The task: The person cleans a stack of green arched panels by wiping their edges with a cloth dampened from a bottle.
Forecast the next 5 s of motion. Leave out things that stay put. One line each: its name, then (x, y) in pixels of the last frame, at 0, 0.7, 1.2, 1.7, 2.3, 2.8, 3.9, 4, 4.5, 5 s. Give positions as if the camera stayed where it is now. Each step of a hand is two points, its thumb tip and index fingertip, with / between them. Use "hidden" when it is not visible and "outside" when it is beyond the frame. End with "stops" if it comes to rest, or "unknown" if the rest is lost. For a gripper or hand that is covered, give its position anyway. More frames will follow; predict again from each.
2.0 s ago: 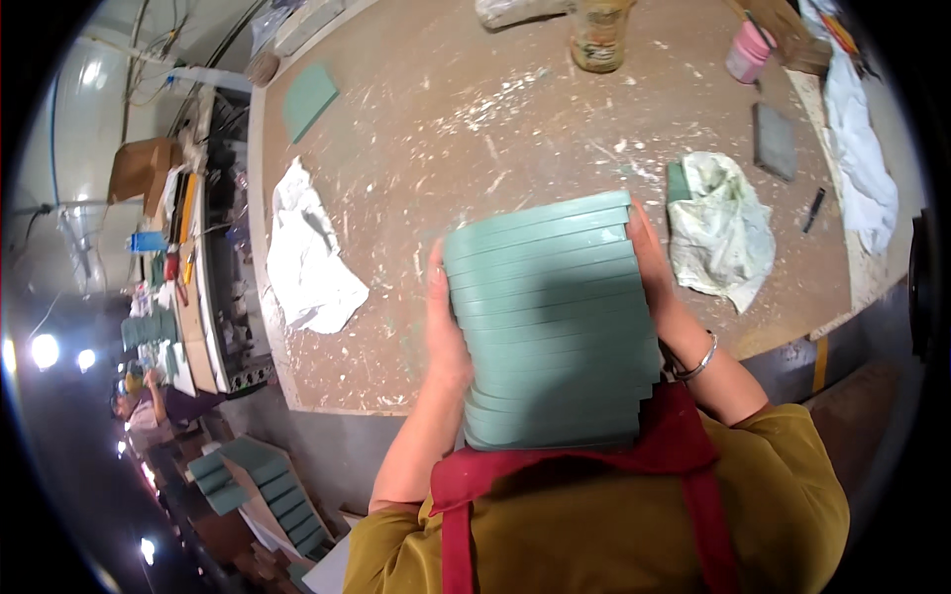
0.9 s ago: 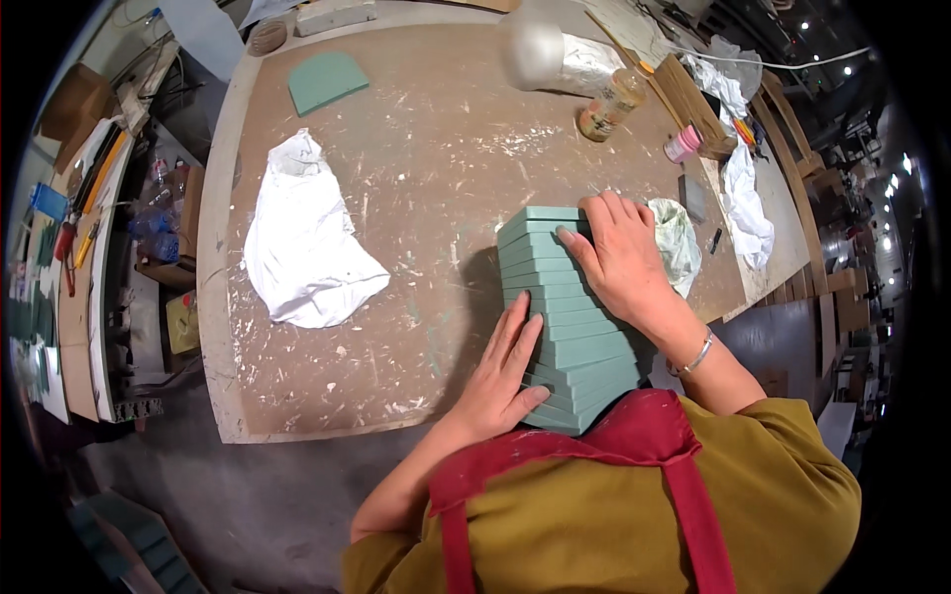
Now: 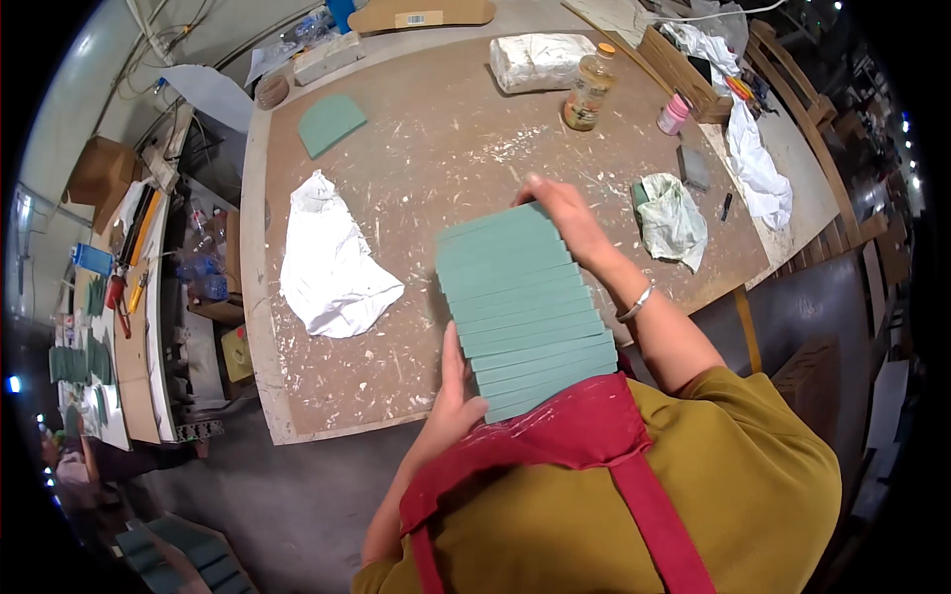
stack of green arched panels: (520, 309) (487, 328) (444, 345) (441, 338) (513, 299) (520, 287) (530, 295) (531, 293) (535, 284) (529, 282)
small green sanding pad: (639, 195) (639, 195) (639, 195) (639, 195) (639, 195) (639, 195) (639, 195) (639, 195) (639, 195) (632, 173)
crumpled green-stained rag: (672, 221) (672, 221) (672, 221) (672, 221) (672, 221) (672, 221) (672, 221) (672, 221) (674, 212) (683, 194)
left hand: (484, 396)/(451, 322) (466, 393)/(434, 339) (426, 416)/(426, 371) (380, 390)/(379, 355) (447, 316)/(454, 289) (437, 232)/(459, 213) (461, 223)/(472, 203) (460, 228)/(466, 208) (465, 241)/(468, 220) (436, 229)/(453, 227)
right hand: (531, 180)/(519, 214) (474, 203)/(495, 222) (375, 254)/(410, 248) (428, 250)/(441, 243) (510, 225)/(512, 228) (541, 191)/(533, 200) (591, 204)/(584, 179) (618, 232)/(613, 206) (665, 214)/(663, 204) (632, 178)/(635, 170)

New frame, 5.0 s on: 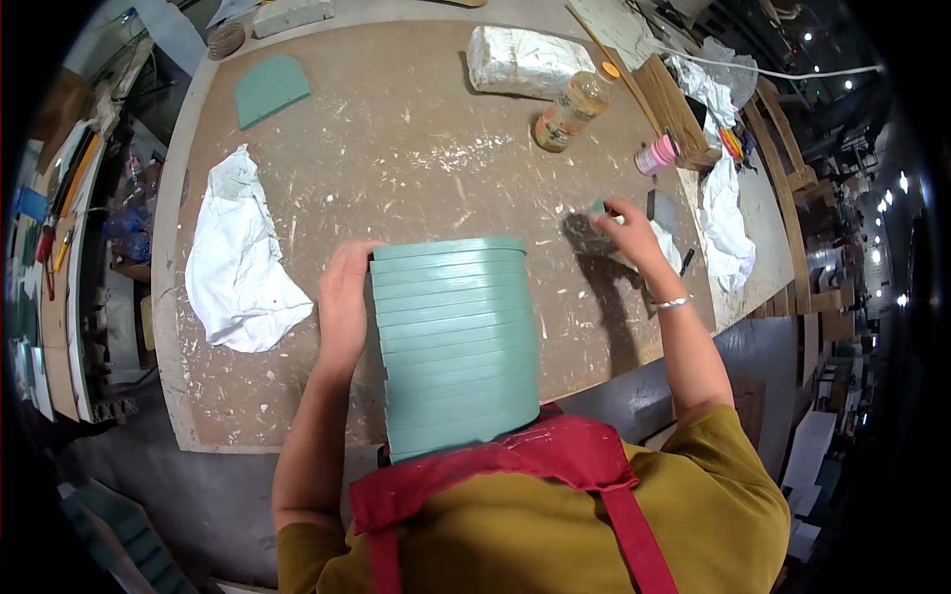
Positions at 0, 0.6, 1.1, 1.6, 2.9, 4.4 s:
stack of green arched panels: (453, 342) (438, 344) (433, 350) (418, 347) (426, 348) (417, 364)
small green sanding pad: (597, 214) (392, 202) (354, 208) (324, 252) (367, 300) (365, 440)
left hand: (355, 251)/(377, 248) (393, 231)/(375, 189) (349, 232)/(340, 205) (336, 260)/(329, 224) (393, 312)/(370, 293) (383, 466)/(375, 430)
right hand: (595, 218)/(600, 208) (406, 220)/(377, 166) (400, 290)/(410, 241) (413, 282)/(411, 228) (444, 261)/(422, 231) (424, 269)/(411, 239)

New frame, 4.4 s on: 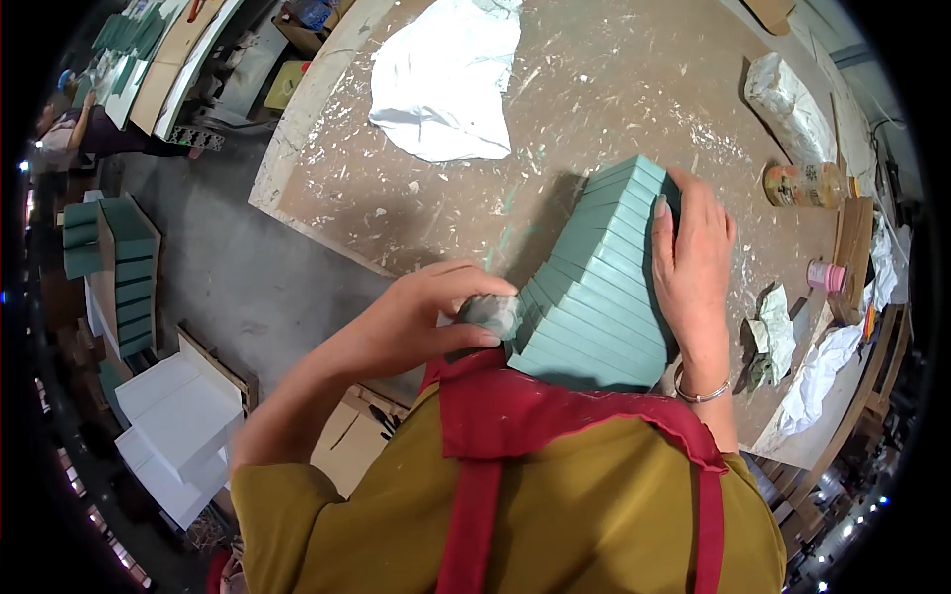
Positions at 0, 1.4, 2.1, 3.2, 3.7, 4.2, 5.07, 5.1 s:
stack of green arched panels: (594, 282) (602, 277) (598, 276) (615, 256) (613, 255) (617, 254) (611, 267) (611, 267)
small green sanding pad: (489, 315) (509, 317) (576, 263) (579, 235) (521, 217) (530, 303) (510, 323) (509, 325)
left hand: (490, 353)/(512, 313) (502, 318)/(536, 305) (562, 277)/(604, 254) (560, 251)/(606, 222) (529, 259)/(548, 218) (515, 316)/(537, 289) (505, 333)/(533, 293) (504, 336)/(532, 296)
right hand: (664, 209)/(672, 176) (673, 205)/(681, 174) (669, 218)/(681, 175) (677, 175)/(686, 141) (681, 180)/(689, 143) (679, 181)/(687, 144) (648, 200)/(688, 158) (647, 197)/(688, 156)

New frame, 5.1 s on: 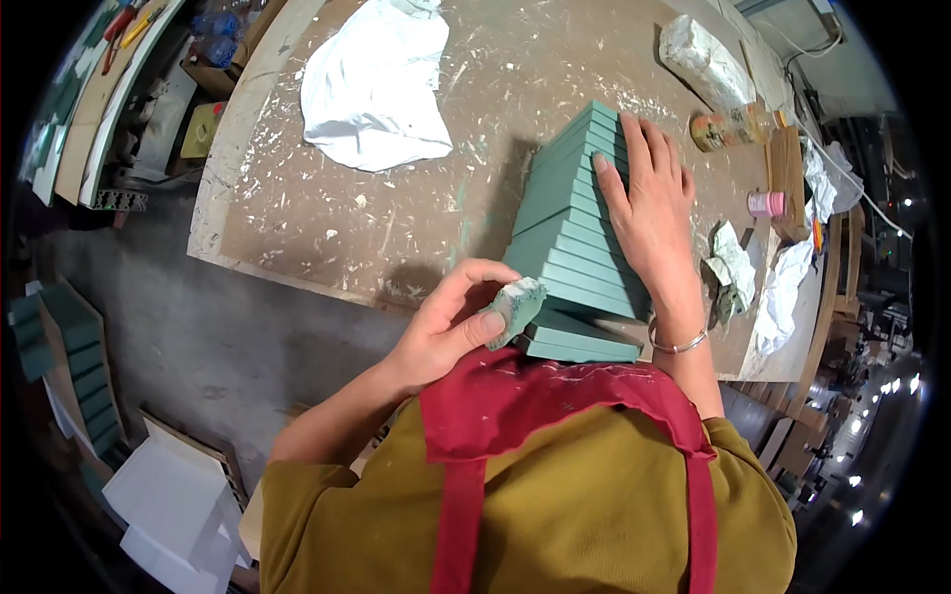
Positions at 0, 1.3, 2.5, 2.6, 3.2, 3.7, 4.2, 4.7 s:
stack of green arched panels: (580, 238) (594, 234) (600, 249) (600, 246) (599, 250) (599, 255) (603, 256) (590, 251)
small green sanding pad: (514, 309) (551, 305) (553, 52) stops
left hand: (502, 325)/(516, 281) (511, 313)/(560, 292) (518, 142)/(516, 107) (493, 224)/(505, 177) (572, 134)/(564, 109) (584, 127)/(585, 120) (584, 187)/(568, 152) (479, 343)/(464, 258)
right hand: (600, 165)/(629, 121) (598, 159)/(630, 120) (632, 188)/(643, 155) (632, 184)/(638, 152) (632, 185)/(646, 162) (641, 185)/(656, 160) (671, 183)/(660, 210) (686, 175)/(641, 181)

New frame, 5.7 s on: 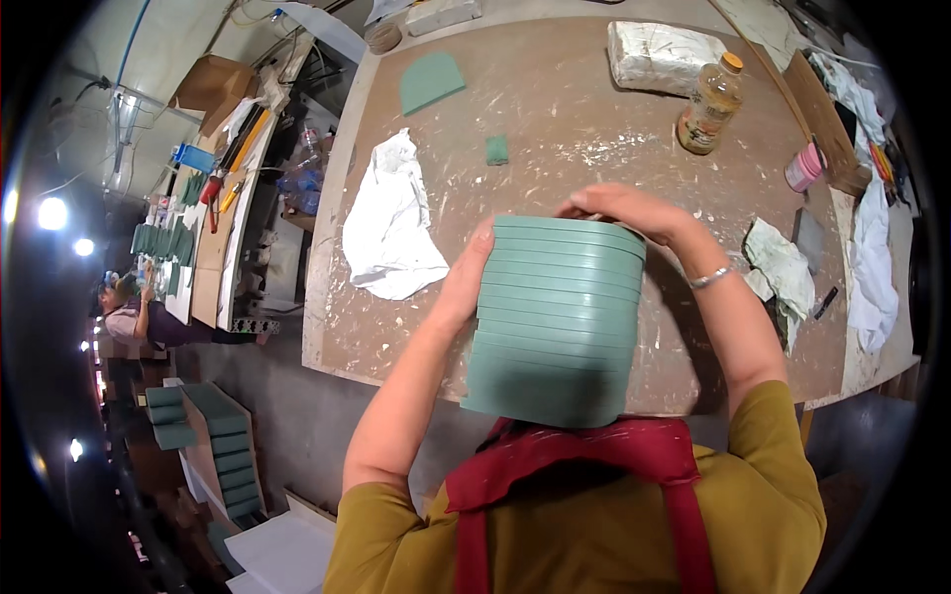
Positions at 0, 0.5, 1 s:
left hand: (492, 230)/(507, 220) (500, 227)/(522, 216) (499, 228)/(526, 216)
right hand: (569, 213)/(560, 223) (552, 263)/(556, 228) (554, 263)/(560, 231)

